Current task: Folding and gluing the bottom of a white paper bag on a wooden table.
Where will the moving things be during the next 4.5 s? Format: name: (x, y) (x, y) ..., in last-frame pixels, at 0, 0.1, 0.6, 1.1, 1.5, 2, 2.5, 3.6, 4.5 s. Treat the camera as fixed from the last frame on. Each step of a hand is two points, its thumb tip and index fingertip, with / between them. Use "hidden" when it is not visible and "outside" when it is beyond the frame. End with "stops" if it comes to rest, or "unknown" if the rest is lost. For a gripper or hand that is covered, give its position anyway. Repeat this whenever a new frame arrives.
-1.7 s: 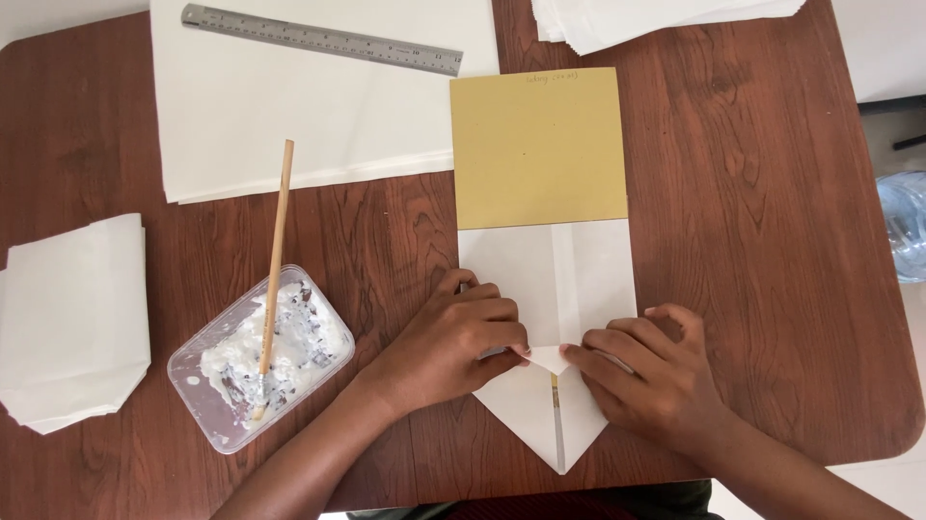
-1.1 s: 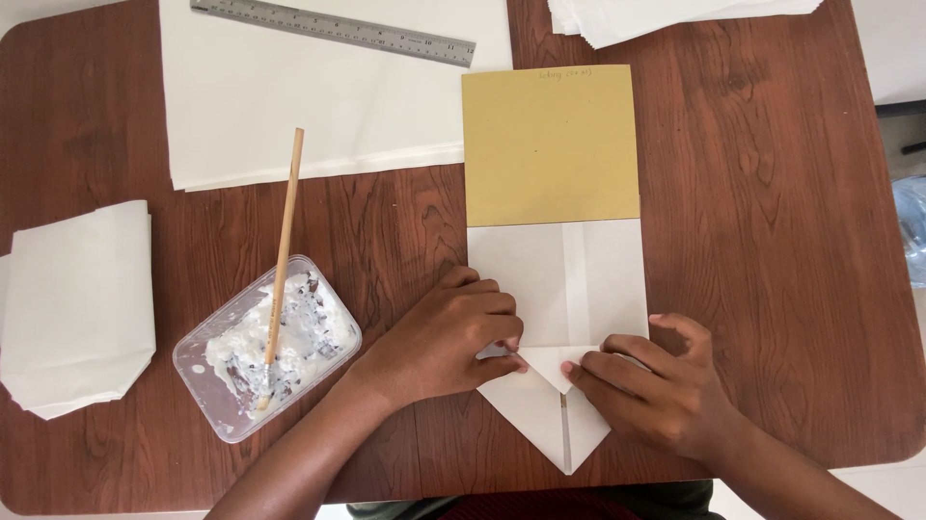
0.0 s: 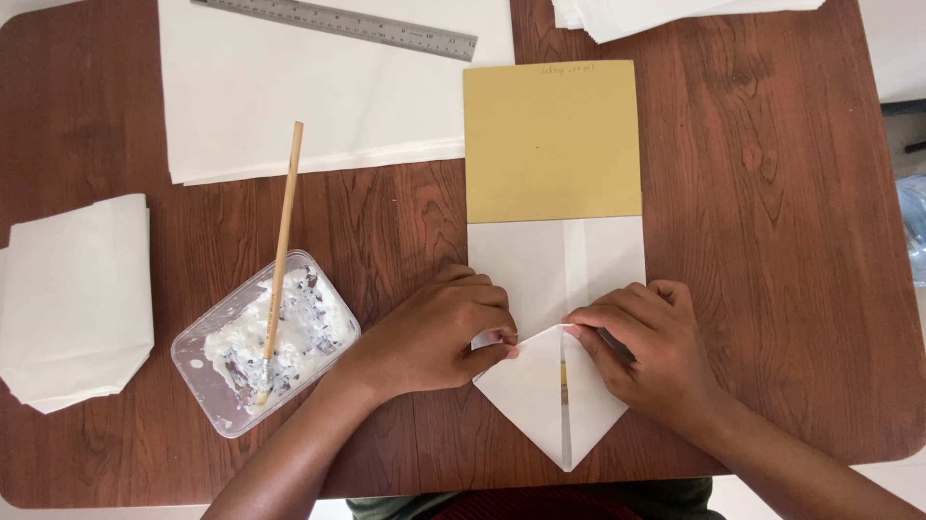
white paper bag: (558, 332) (559, 332) (555, 332) (556, 332) (558, 331) (557, 330) (559, 332) (563, 344) (570, 365)
left hand: (515, 351)/(508, 352) (515, 352)/(508, 353) (510, 348)/(501, 355) (508, 345)/(501, 352) (507, 348)/(512, 348) (502, 347)/(511, 346) (495, 385)/(531, 361) (555, 462)/(570, 388) (551, 474)/(556, 398)
right hand: (573, 322)/(575, 327) (573, 321)/(575, 326) (593, 346)/(592, 340) (572, 348)/(570, 328) (574, 354)/(568, 370) (583, 360)/(561, 369) (595, 389)/(568, 377) (622, 445)/(589, 423) (581, 477)/(578, 397)

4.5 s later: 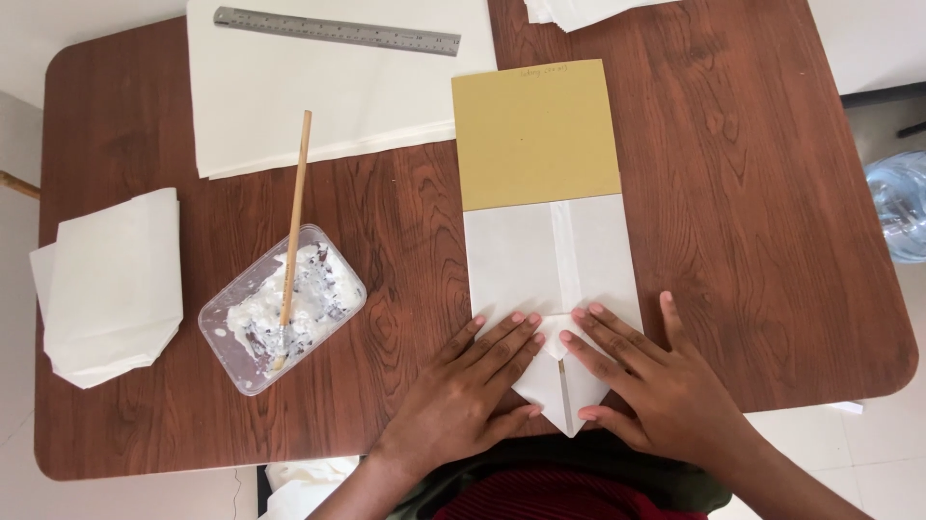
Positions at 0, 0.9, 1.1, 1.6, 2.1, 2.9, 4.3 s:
white paper bag: (556, 308) (551, 320) (552, 321) (557, 322) (573, 329) (573, 332) (551, 284)
left hand: (543, 407)/(543, 335) (526, 367)/(515, 319) (528, 371)/(519, 322) (528, 372)/(516, 323) (530, 371)/(516, 326) (527, 373)/(518, 330) (528, 386)/(522, 313)
right hand: (573, 413)/(564, 335) (582, 403)/(558, 361) (562, 391)/(553, 347) (599, 459)/(561, 368) (619, 404)/(612, 378) (575, 364)/(575, 373) (571, 404)/(558, 350)

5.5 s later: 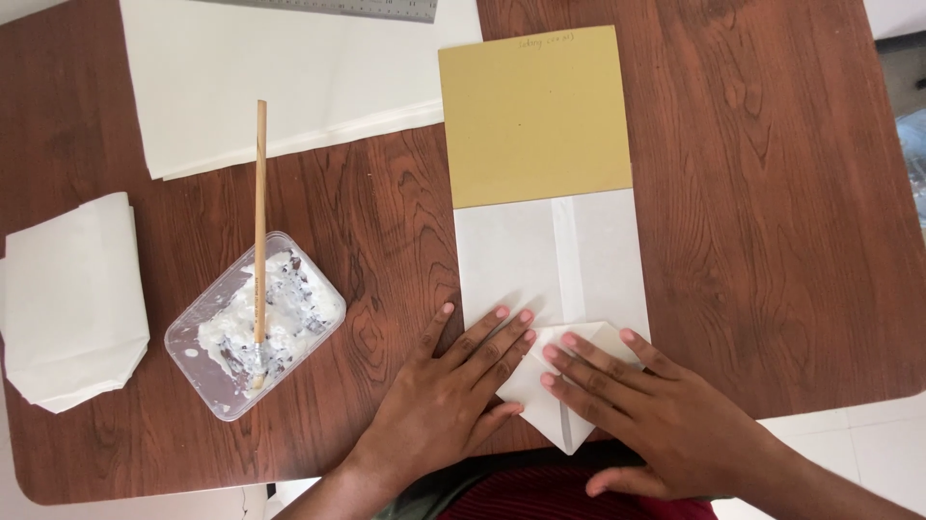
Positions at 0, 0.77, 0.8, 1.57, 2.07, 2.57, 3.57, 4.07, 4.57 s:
wooden glue brush: (260, 246) (260, 246) (260, 246) (260, 246) (264, 242) (391, 282) (375, 273) (597, 111) (730, 232)
left hand: (528, 405)/(534, 330) (530, 373)/(517, 307) (528, 360)/(517, 301) (503, 325)/(556, 330) (550, 340)/(579, 314) (446, 338)/(454, 308) (547, 338)/(564, 305) (532, 350)/(555, 304) (538, 362)/(572, 286)
right hand: (579, 495)/(544, 381) (584, 336)/(589, 329) (584, 331)/(592, 326) (445, 181)/(453, 203) (241, 192)/(249, 214) (412, 292)/(383, 284) (377, 240)/(391, 254) (747, 38)/(715, 49) (861, 141)/(830, 170)

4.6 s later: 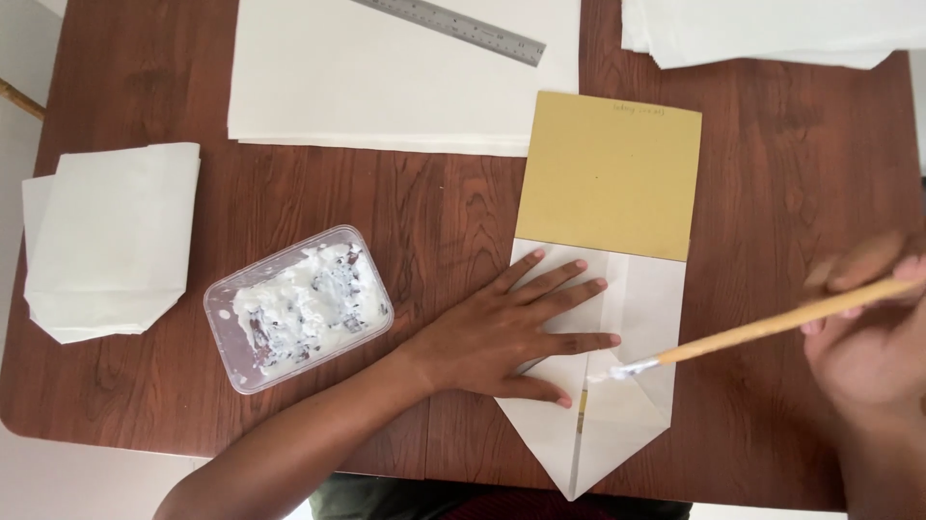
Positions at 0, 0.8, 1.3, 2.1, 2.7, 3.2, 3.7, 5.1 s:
wooden glue brush: (774, 324) (719, 439) (729, 431) (719, 434) (740, 425) (753, 425) (764, 420) (731, 425)
left hand: (569, 405)/(617, 339) (572, 406)/(606, 311) (573, 407)/(606, 309) (574, 406)/(609, 308) (575, 409)/(616, 324) (578, 410)/(614, 319) (576, 411)/(613, 319) (575, 413)/(611, 310)
right hand: (920, 272)/(886, 292) (758, 455)/(758, 473) (765, 425)/(765, 443) (769, 446)/(763, 467) (825, 453)/(802, 465) (844, 444)/(834, 463) (851, 446)/(835, 456) (812, 447)/(803, 445)

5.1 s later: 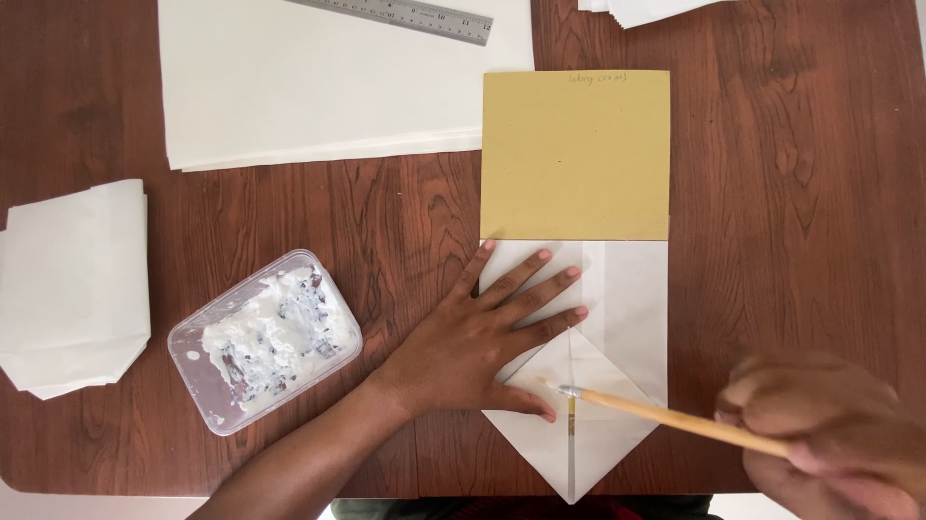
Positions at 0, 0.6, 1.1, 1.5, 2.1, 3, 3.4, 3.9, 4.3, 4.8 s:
white paper bag: (573, 358) (573, 358) (573, 358) (573, 358) (573, 358) (573, 358) (533, 371) (563, 395) (564, 381) (562, 366)
wooden glue brush: (716, 430) (693, 448) (727, 410) (724, 444) (748, 171) (306, 244) stops
left hand: (559, 420)/(586, 308) (556, 420)/(578, 298) (556, 421)/(577, 300) (556, 422)/(578, 301) (538, 386)/(549, 345) (540, 374)/(542, 376) (514, 373)/(519, 384) (518, 398)/(530, 404) (516, 388)/(529, 395) (519, 382)/(530, 388)
right hand: (804, 454)/(795, 450) (750, 466)/(773, 492) (761, 413)/(804, 445) (837, 495)/(791, 475) (794, 213)/(812, 207) (317, 187)/(342, 215) (554, 323)/(553, 313) (589, 430)/(585, 437) (576, 427)/(567, 431) (573, 420)/(564, 424)

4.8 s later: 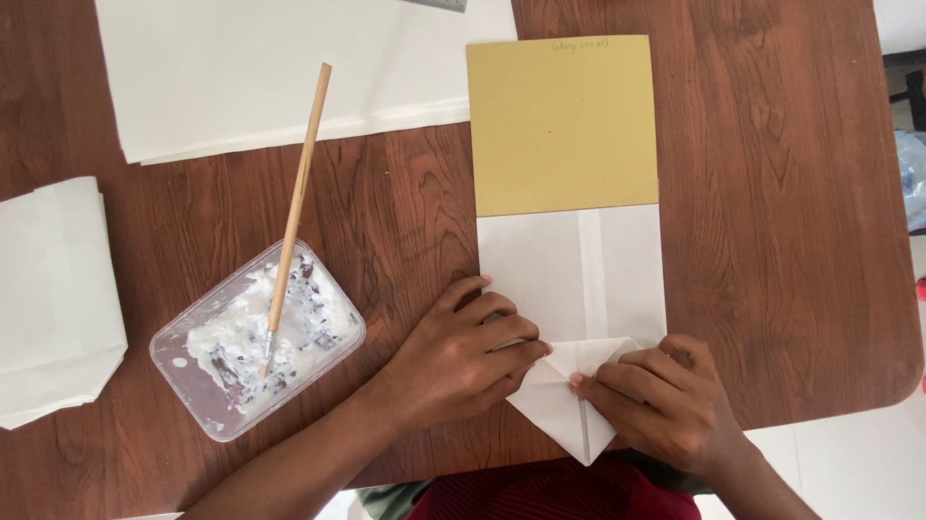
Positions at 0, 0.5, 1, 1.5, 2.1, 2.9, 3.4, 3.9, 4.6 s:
white paper bag: (576, 326) (578, 328) (584, 331) (583, 334) (584, 338) (584, 335) (573, 342) (572, 338) (573, 349)
left hand: (531, 349)/(542, 353) (523, 350)/(539, 355) (560, 490)/(581, 366) (559, 496)/(589, 386) (522, 416)/(540, 346) (525, 396)/(535, 330) (514, 371)/(520, 299) (512, 368)/(520, 296) (520, 410)/(557, 378)
right hand: (586, 380)/(578, 384) (582, 434)/(580, 386) (588, 471)/(582, 386) (615, 447)/(621, 356) (600, 451)/(595, 379) (635, 404)/(637, 351) (565, 435)/(540, 365) (603, 438)/(589, 365) (581, 446)/(568, 395)

